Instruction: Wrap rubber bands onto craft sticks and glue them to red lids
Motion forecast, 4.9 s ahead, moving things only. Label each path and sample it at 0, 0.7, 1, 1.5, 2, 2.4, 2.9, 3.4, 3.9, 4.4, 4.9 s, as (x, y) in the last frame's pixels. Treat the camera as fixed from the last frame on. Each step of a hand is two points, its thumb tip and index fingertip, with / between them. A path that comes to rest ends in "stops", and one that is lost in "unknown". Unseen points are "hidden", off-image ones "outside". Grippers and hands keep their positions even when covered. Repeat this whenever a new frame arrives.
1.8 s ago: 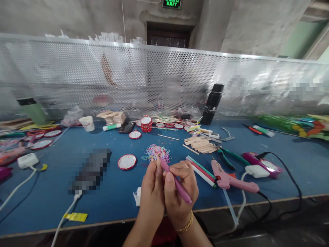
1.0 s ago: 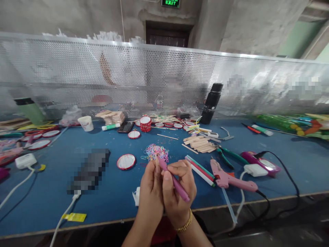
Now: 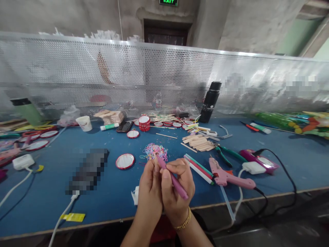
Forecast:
wooden craft stick: (156, 163) (156, 162) (156, 162) (156, 162) (157, 162) (155, 162) (154, 161) (152, 163) (155, 163) (156, 165) (145, 164)
pink marker pen: (172, 177) (174, 177) (172, 177) (173, 176) (175, 177) (172, 178) (171, 172) (174, 172) (176, 173) (175, 177) (181, 172)
left hand: (162, 164)/(162, 168) (164, 163)/(163, 170) (163, 164)/(163, 171) (164, 163)/(164, 170) (164, 163)/(164, 166) (162, 162)/(164, 167) (159, 161)/(163, 167) (157, 162)/(160, 171) (158, 165)/(161, 173) (162, 166)/(163, 170) (152, 162)/(152, 162)
right hand: (167, 171)/(165, 172) (169, 170)/(168, 170) (168, 171)/(166, 171) (169, 170)/(167, 170) (170, 170)/(168, 170) (167, 171)/(166, 171) (164, 168)/(162, 164) (168, 165)/(168, 162) (169, 164)/(168, 166) (168, 168)/(167, 167) (175, 165)/(171, 161)

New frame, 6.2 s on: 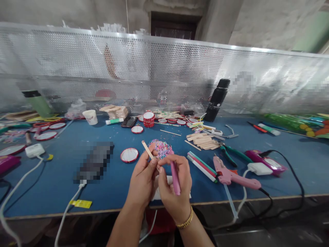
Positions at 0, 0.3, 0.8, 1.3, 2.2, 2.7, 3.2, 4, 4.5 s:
wooden craft stick: (149, 152) (147, 151) (151, 152) (154, 152) (153, 152) (147, 151) (149, 151) (159, 161) (159, 159)
pink marker pen: (175, 175) (174, 170) (174, 170) (173, 166) (170, 168) (183, 170) (194, 176) (178, 173) (180, 170)
left hand: (158, 157)/(154, 145) (156, 155)/(153, 143) (157, 156)/(156, 141) (159, 157)/(163, 146) (158, 157)/(162, 146) (157, 157)/(156, 143) (159, 157)/(158, 144) (166, 161)/(165, 172) (166, 159)/(165, 171)
right hand: (163, 169)/(164, 165) (163, 166)/(165, 160) (165, 164)/(166, 159) (168, 164)/(165, 157) (166, 166)/(163, 156) (175, 161)/(174, 158) (182, 164)/(182, 164) (173, 164)/(170, 167) (175, 161)/(172, 165)

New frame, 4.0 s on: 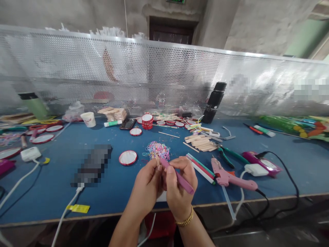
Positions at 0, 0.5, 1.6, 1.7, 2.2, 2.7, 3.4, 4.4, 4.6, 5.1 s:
wooden craft stick: (158, 163) (157, 162) (158, 161) (158, 161) (159, 161) (159, 161) (159, 162) (158, 161) (158, 160) (152, 159)
pink marker pen: (176, 176) (178, 173) (174, 174) (176, 173) (175, 174) (176, 173) (175, 175) (177, 174) (175, 175) (181, 166)
left hand: (165, 164)/(164, 175) (164, 162)/(164, 173) (166, 163)/(164, 173) (165, 162)/(164, 172) (166, 162)/(165, 172) (165, 163)/(164, 173) (166, 163)/(163, 175) (167, 162)/(164, 172) (166, 163)/(163, 173) (160, 160)/(161, 165)
right hand: (172, 167)/(169, 170) (174, 164)/(171, 168) (169, 165)/(168, 167) (171, 164)/(169, 166) (171, 166)/(169, 166) (171, 165)/(170, 166) (170, 167)/(168, 169) (172, 165)/(169, 167) (171, 167)/(169, 168) (175, 160)/(174, 151)

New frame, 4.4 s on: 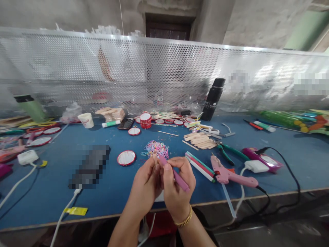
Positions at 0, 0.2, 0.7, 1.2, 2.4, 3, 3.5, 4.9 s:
wooden craft stick: (156, 161) (155, 160) (149, 159) (147, 159) (152, 164) (147, 159) (146, 159) (153, 162)
pink marker pen: (174, 174) (172, 174) (178, 166) (176, 165) (177, 169) (169, 161) (170, 167) (172, 175)
left hand: (164, 162)/(162, 172) (164, 162)/(161, 173) (157, 160)/(158, 165) (162, 170)/(156, 162) (155, 158)/(160, 169) (152, 160)/(154, 174) (154, 161)/(157, 163) (158, 163)/(160, 174)
right hand: (169, 165)/(167, 167) (168, 166)/(166, 168) (172, 159)/(171, 151) (168, 161)/(169, 152) (175, 165)/(166, 153) (156, 158)/(159, 150) (165, 162)/(165, 153) (165, 165)/(165, 170)

